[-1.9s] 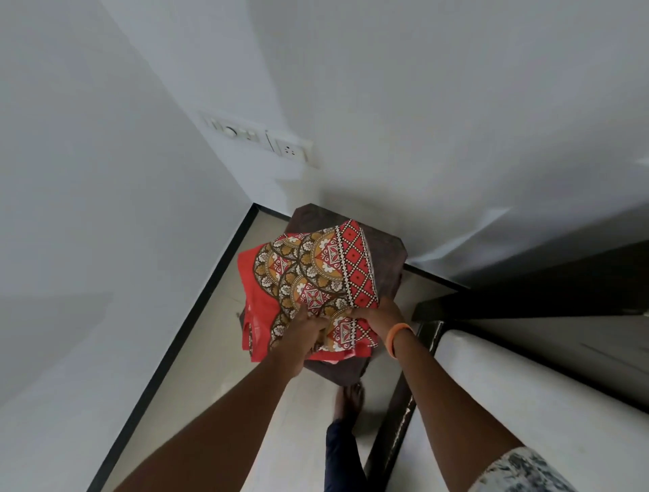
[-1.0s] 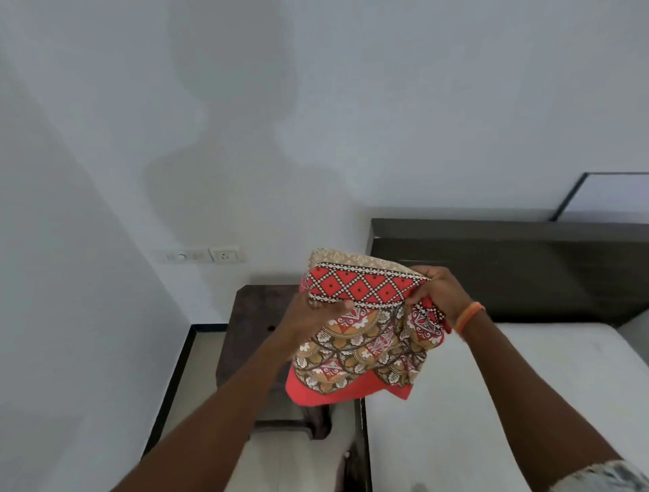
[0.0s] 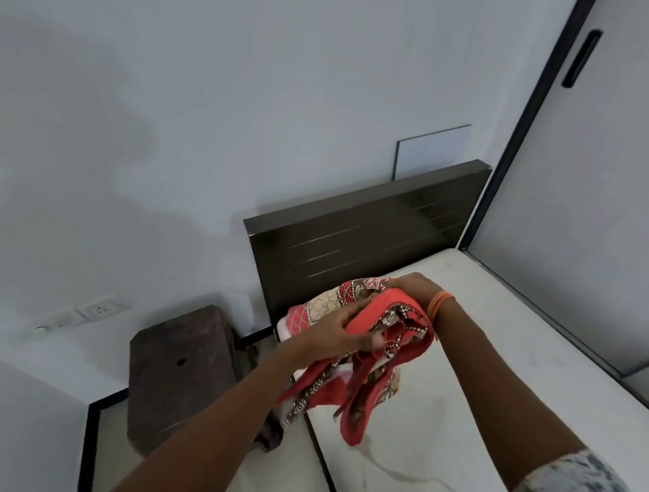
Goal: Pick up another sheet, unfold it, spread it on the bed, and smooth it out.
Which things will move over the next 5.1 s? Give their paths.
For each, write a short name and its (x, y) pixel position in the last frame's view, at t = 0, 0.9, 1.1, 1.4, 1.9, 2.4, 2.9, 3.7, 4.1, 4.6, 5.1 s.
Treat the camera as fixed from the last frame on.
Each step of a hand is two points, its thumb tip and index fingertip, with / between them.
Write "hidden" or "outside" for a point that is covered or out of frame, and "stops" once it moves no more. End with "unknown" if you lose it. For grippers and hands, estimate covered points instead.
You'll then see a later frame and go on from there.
red patterned bedsheet: (360, 350) (349, 369) (367, 351) (404, 331) (402, 367) (395, 338) (426, 376) (440, 402) (435, 415) (433, 405) (393, 438)
left hand: (385, 343)/(387, 308) (360, 300)/(372, 296) (353, 293)/(375, 283) (364, 264)/(375, 266) (413, 288)/(407, 269) (351, 252)/(360, 238) (415, 260)/(427, 248) (409, 233)/(415, 236) (430, 209)/(433, 228) (392, 233)/(380, 243) (423, 255)/(416, 252)
right hand: (385, 287)/(386, 295) (380, 323)/(374, 299) (408, 306)/(397, 283) (449, 276)/(436, 255) (413, 266)/(411, 257) (481, 259)/(469, 254) (409, 248)/(416, 219) (500, 277)/(506, 286) (451, 250)/(440, 260) (578, 311)/(568, 314) (418, 282)/(416, 289)

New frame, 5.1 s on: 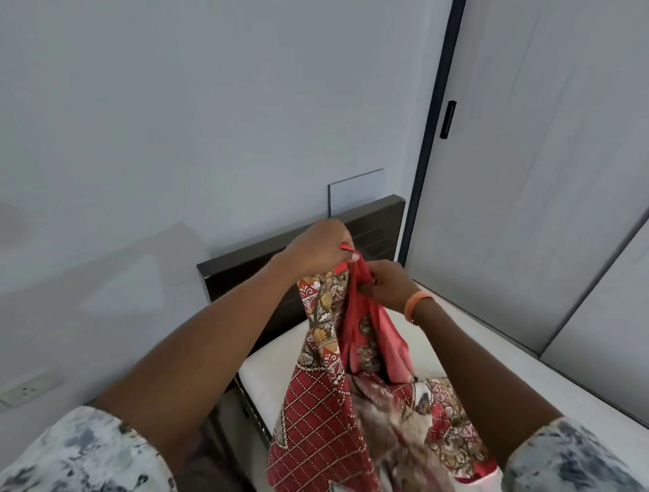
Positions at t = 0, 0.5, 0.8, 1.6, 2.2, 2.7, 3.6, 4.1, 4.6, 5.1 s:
red patterned bedsheet: (360, 406) (340, 386) (337, 387) (353, 354) (358, 360) (349, 347) (369, 343) (368, 340) (361, 349) (384, 331)
left hand: (357, 256)/(352, 256) (332, 214)/(329, 219) (347, 214)/(345, 217) (309, 177)/(304, 184) (351, 224)/(360, 223) (315, 182)/(326, 184) (291, 188)/(300, 188) (285, 215)/(283, 213) (282, 217)/(283, 212) (286, 215)/(274, 211)
right hand: (359, 281)/(358, 287) (373, 281)/(372, 281) (330, 255)/(342, 237) (403, 258)/(395, 263) (374, 258)/(377, 243) (382, 309)/(387, 301) (459, 278)/(461, 276) (488, 230)/(484, 225) (493, 273)/(483, 289) (514, 195)/(509, 190)

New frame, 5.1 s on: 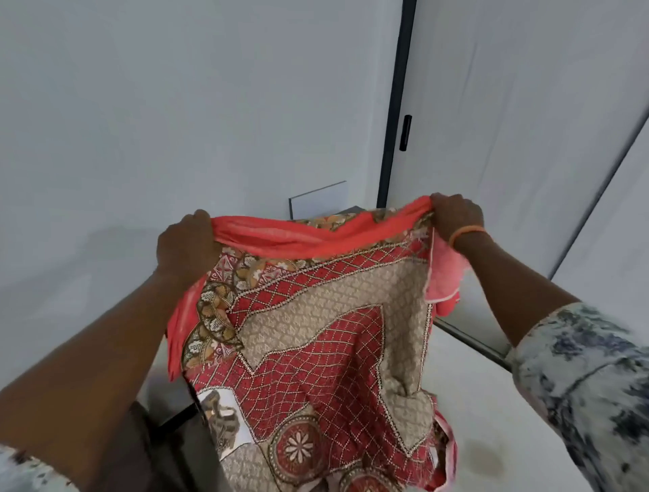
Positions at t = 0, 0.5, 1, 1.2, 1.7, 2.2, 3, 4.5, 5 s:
red patterned bedsheet: (319, 350) (339, 432) outside outside outside outside outside (395, 427) (417, 399)
left hand: (215, 237)/(201, 234) (245, 289)/(248, 286) (459, 384)/(428, 378) (400, 422)/(387, 434) (379, 427)/(367, 419) (406, 419)/(375, 408) (359, 378)/(371, 390) (283, 323)/(292, 313) (251, 256)/(248, 240)
right hand: (442, 208)/(440, 204) (461, 291)/(458, 300) (449, 333)/(441, 336) (414, 318)/(408, 339) (378, 321)/(361, 342) (408, 331)/(375, 346) (373, 387)/(365, 383) (496, 241)/(478, 242) unknown

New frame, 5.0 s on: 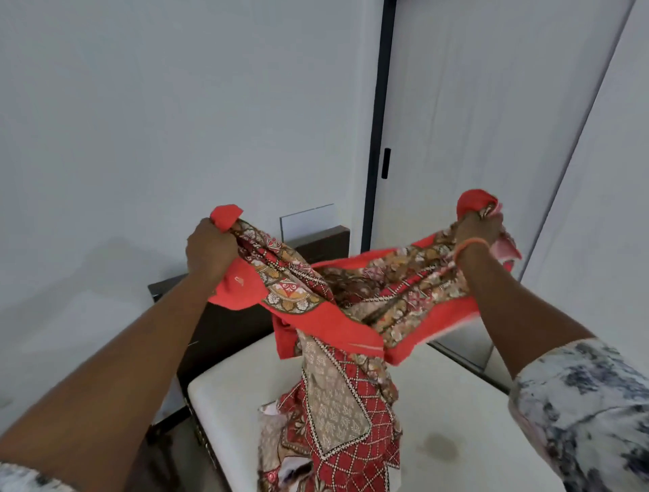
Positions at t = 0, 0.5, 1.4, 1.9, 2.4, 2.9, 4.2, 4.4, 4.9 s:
red patterned bedsheet: (340, 345) (351, 415) (325, 374) (320, 386) (324, 399) (322, 419) (329, 358) (317, 364) (304, 417)
left hand: (223, 236)/(223, 227) (314, 256)/(323, 254) (293, 242)/(289, 257) (255, 285)/(241, 280) (277, 260)/(286, 261) (315, 252)/(323, 258) (233, 249)/(240, 239) (231, 254)/(240, 252) (311, 278)/(312, 270)

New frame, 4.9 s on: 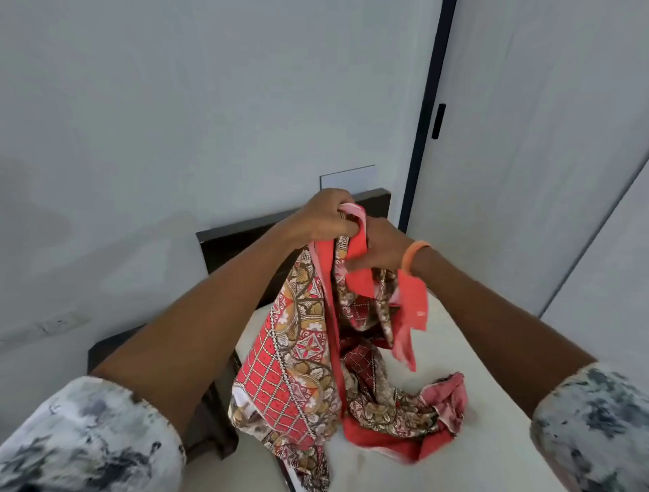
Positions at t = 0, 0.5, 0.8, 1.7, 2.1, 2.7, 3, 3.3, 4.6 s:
red patterned bedsheet: (335, 360) (336, 333) (341, 323) (371, 342) (386, 324) (382, 304) (382, 288) (409, 297) outside
left hand: (351, 230)/(353, 222) (226, 253)/(219, 241) (216, 245)/(209, 244) (257, 320)/(254, 325) (308, 226)/(313, 222) (380, 210)/(378, 202) (351, 235)/(345, 237) (389, 246)/(392, 260) (320, 462)/(327, 449)
right hand: (348, 269)/(342, 237) (416, 191)/(416, 186) (428, 191)/(430, 188) (480, 215)/(468, 213) (521, 225)/(515, 215) (440, 193)/(443, 189) (473, 139)/(478, 133) (603, 145)/(605, 142) outside

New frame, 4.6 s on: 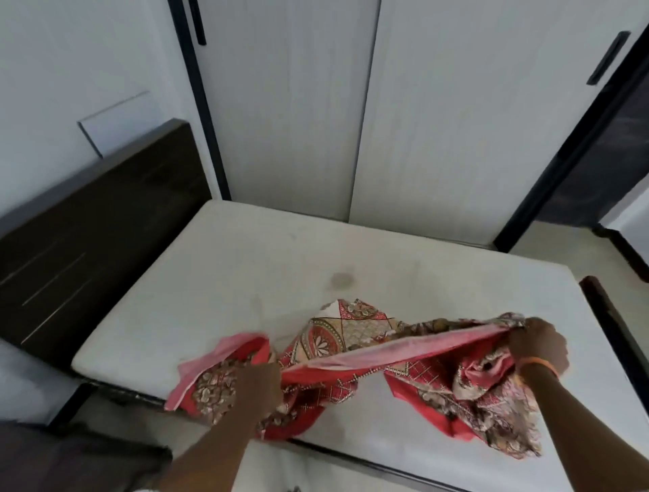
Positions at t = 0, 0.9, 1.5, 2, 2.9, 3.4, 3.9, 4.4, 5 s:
red patterned bedsheet: (375, 370) (454, 317) (546, 199) (636, 161) (521, 341) (518, 409) (554, 417) (452, 327) (382, 315)
left hand: (278, 386)/(277, 373) (402, 244)/(395, 248) (489, 111)/(481, 109) (519, 71)/(524, 57) (379, 369)/(386, 354) (388, 448)/(399, 430) (404, 427)/(414, 407) (269, 287)/(274, 282) (269, 310)/(276, 303)
right hand: (519, 339)/(520, 335) (619, 276)/(605, 280) outside outside outside outside (455, 425)/(448, 414) (409, 340)/(402, 335) (268, 314)/(268, 299)

